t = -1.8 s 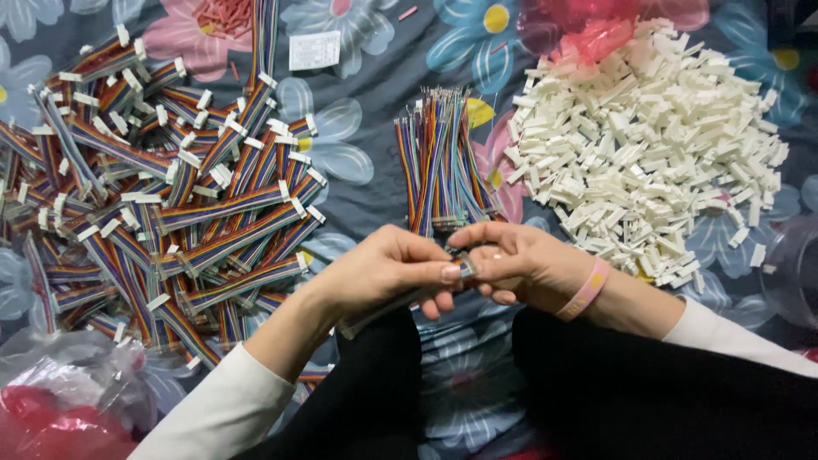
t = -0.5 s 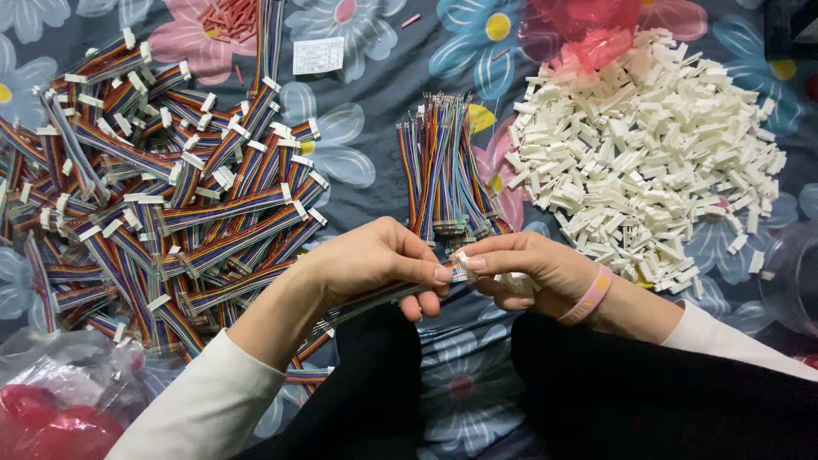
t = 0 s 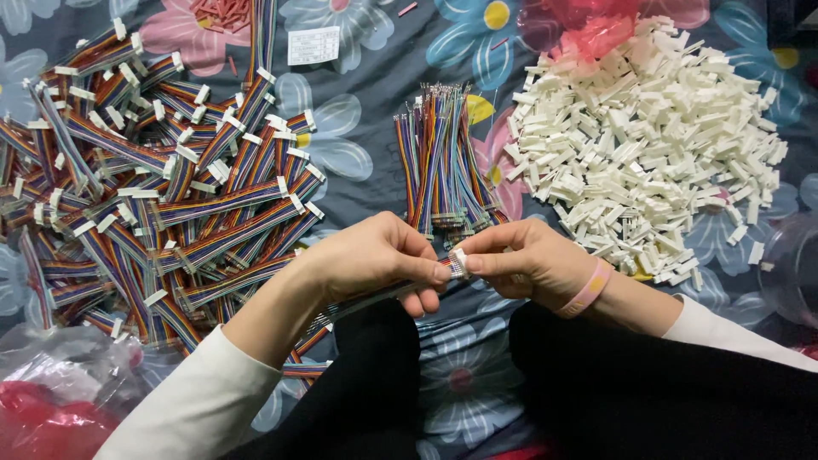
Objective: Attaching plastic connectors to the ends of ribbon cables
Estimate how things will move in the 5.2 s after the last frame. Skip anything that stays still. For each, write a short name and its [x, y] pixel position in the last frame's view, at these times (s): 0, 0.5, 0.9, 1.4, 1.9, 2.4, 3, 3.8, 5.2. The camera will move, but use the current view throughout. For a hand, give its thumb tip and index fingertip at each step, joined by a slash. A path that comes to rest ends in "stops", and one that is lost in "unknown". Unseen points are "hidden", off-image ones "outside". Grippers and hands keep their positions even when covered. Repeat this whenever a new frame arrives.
rainbow ribbon cable: [381, 293] [385, 296] [386, 292] [393, 287] [393, 283] [404, 274] [364, 248] [234, 279] [234, 279]
white plastic connector: [459, 261] [459, 265] [458, 268] [461, 255] [460, 255] [468, 243] [430, 238] [294, 263] [294, 263]
handful of white plastic connectors: [518, 277] [515, 268] [513, 260] [510, 251] [511, 250] hidden hidden [497, 271] hidden
left hand: [447, 282]/[445, 289] [449, 282]/[448, 290] [453, 287]/[448, 293] [451, 273]/[449, 289] [454, 272]/[453, 287] [462, 261]/[457, 273] [401, 242]/[403, 251] [431, 225]/[410, 211] [402, 153]/[416, 158]
right hand: [469, 265]/[458, 254] [464, 270]/[458, 263] [462, 269]/[458, 266] [462, 260]/[459, 253] [458, 261]/[455, 252] [468, 250]/[467, 242] [468, 244]/[462, 241] [466, 238]/[456, 242] [460, 282]/[460, 286]

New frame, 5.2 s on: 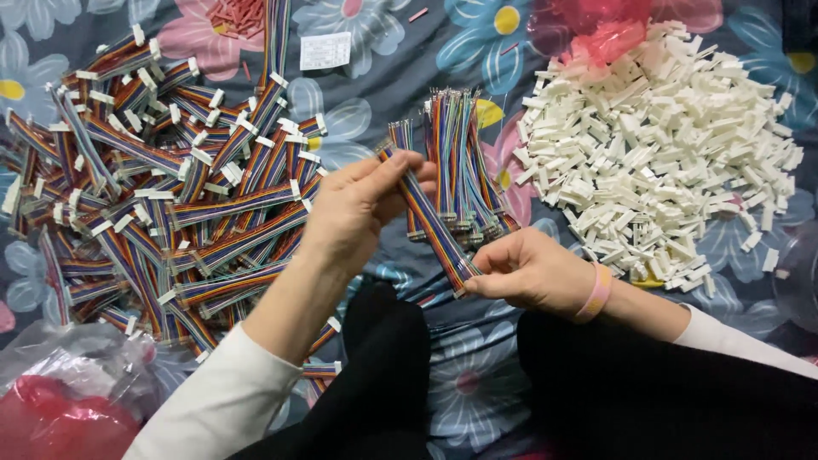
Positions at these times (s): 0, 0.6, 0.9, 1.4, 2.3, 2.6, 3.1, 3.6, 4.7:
rainbow ribbon cable: [429, 221] [460, 297] [460, 293] [460, 289] [457, 289] [455, 280] [398, 272] [414, 302] [410, 303]
white plastic connector: hidden hidden hidden hidden hidden hidden [485, 249] [487, 252] [464, 265]
handful of white plastic connectors: hidden hidden hidden hidden hidden hidden [512, 256] [505, 255] [508, 272]
left hand: [409, 158]/[422, 163] [502, 258]/[507, 258] [501, 257]/[502, 260] [503, 250]/[501, 264] [502, 252]/[501, 259] [483, 232]/[491, 233] [453, 247]/[456, 255] [471, 285]/[480, 281] [468, 289]/[477, 293]
right hand: [465, 287]/[465, 291] [488, 222]/[472, 232] [490, 218]/[479, 222] [488, 205]/[494, 243] [488, 211]/[494, 247] [498, 195]/[478, 221] [486, 244]/[470, 234] [476, 265]/[465, 253] [479, 279]/[464, 262]

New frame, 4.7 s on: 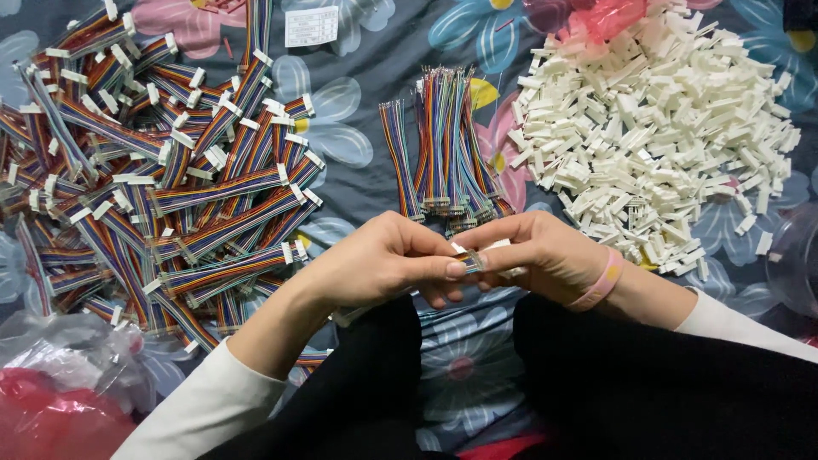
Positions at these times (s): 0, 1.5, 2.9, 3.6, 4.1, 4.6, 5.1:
rainbow ribbon cable: [404, 289] [385, 290] [393, 286] [397, 280] [400, 276] [398, 281] [397, 284]
handful of white plastic connectors: [504, 256] [513, 270] [502, 239] [506, 236] stops
left hand: [463, 273]/[472, 277] [446, 281]/[447, 290] [462, 269]/[459, 281] [446, 257]/[450, 271] [442, 246]/[448, 254] [438, 253]/[442, 262] [441, 250]/[440, 260]

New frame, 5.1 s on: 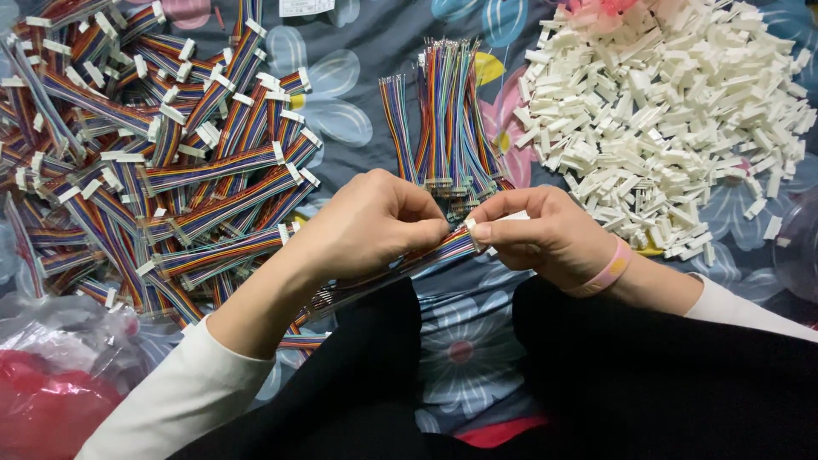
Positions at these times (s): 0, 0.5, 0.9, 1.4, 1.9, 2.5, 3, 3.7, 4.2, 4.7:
rainbow ribbon cable: [397, 267] [397, 268] [398, 267] [395, 250] [400, 244] [395, 253] [400, 242] [353, 214] [200, 228] [200, 228]
white plastic connector: [473, 233] [473, 232] [472, 234] [473, 225] [476, 228] [469, 234] [476, 222] [421, 203] [267, 212] [267, 212]
handful of white plastic connectors: [514, 217] [514, 217] [513, 219] [512, 214] [512, 219] [507, 220] [514, 211] [531, 206] hidden hidden
left hand: [444, 232]/[443, 242] [443, 229]/[440, 241] [448, 226]/[443, 237] [448, 235]/[447, 252] [460, 232]/[457, 248] [444, 226]/[443, 237] [457, 228]/[449, 239] [406, 209]/[398, 228] [413, 177]/[392, 167] [418, 172]/[403, 177]
right hand: [479, 237]/[472, 232] [478, 237]/[473, 231] [477, 239]/[471, 234] [475, 230]/[472, 223] [475, 235]/[477, 226] [472, 238]/[471, 233] [478, 227]/[478, 222] [488, 214]/[491, 229] unknown

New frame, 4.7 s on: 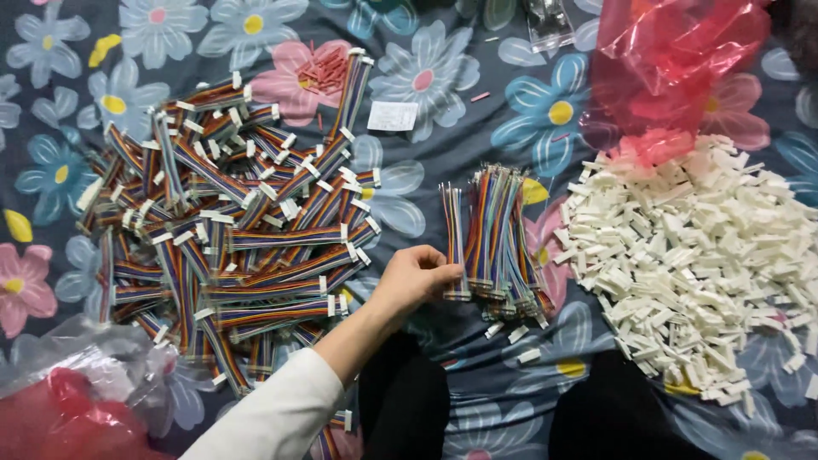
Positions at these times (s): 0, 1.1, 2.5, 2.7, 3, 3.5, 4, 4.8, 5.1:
rainbow ribbon cable: [455, 241] [482, 272] [505, 366] [502, 364] [501, 356] [493, 351] [494, 355] [487, 315] [461, 304]
handful of white plastic connectors: hidden [547, 341] hidden hidden hidden hidden hidden [571, 323] [554, 309]
left hand: [464, 272]/[449, 273] [521, 285]/[518, 302] [551, 335]/[543, 353] [546, 327]/[546, 338] [543, 323]/[546, 326] [538, 317]/[543, 319] [541, 322]/[548, 320] [519, 283]/[527, 284] [503, 276]/[502, 300]

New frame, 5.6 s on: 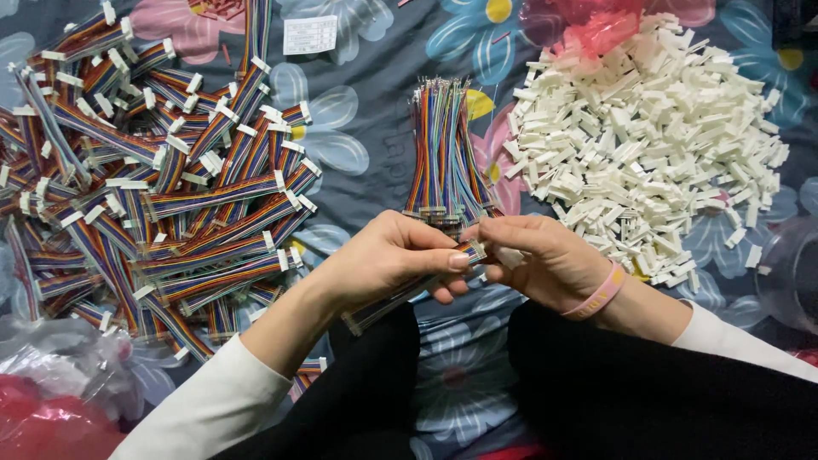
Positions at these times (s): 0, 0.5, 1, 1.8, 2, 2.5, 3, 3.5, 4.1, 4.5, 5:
rainbow ribbon cable: [413, 286] [412, 293] [386, 294] [386, 293] [383, 293] [385, 295] [388, 296] [394, 289] [394, 275] [397, 263] [394, 240]
white plastic connector: [470, 238] [469, 251] [467, 264] [465, 264] [464, 264] [465, 269] [464, 260] [468, 254] [467, 255] [470, 243] [477, 240]
handful of white plastic connectors: [507, 257] [510, 282] [511, 276] [499, 256] [495, 251] [504, 257] [506, 252] [510, 249] [505, 252] [508, 238] [507, 235]
left hand: [467, 266]/[475, 267] [466, 279]/[479, 274] [445, 282]/[449, 289] [448, 283]/[447, 288] [448, 284]/[447, 289] [449, 287]/[446, 289] [454, 282]/[449, 287] [459, 272]/[462, 284] [458, 272]/[456, 287] [460, 247]/[447, 267] [452, 253]/[444, 234]
right hand: [480, 235]/[466, 231] [476, 271]/[459, 253] [474, 268]/[459, 252] [473, 266]/[457, 249] [469, 267]/[457, 249] [470, 272]/[458, 255] [467, 265]/[462, 251] [470, 261]/[470, 248] [461, 260]/[461, 241] [469, 247]/[468, 233] [477, 237]/[473, 229]

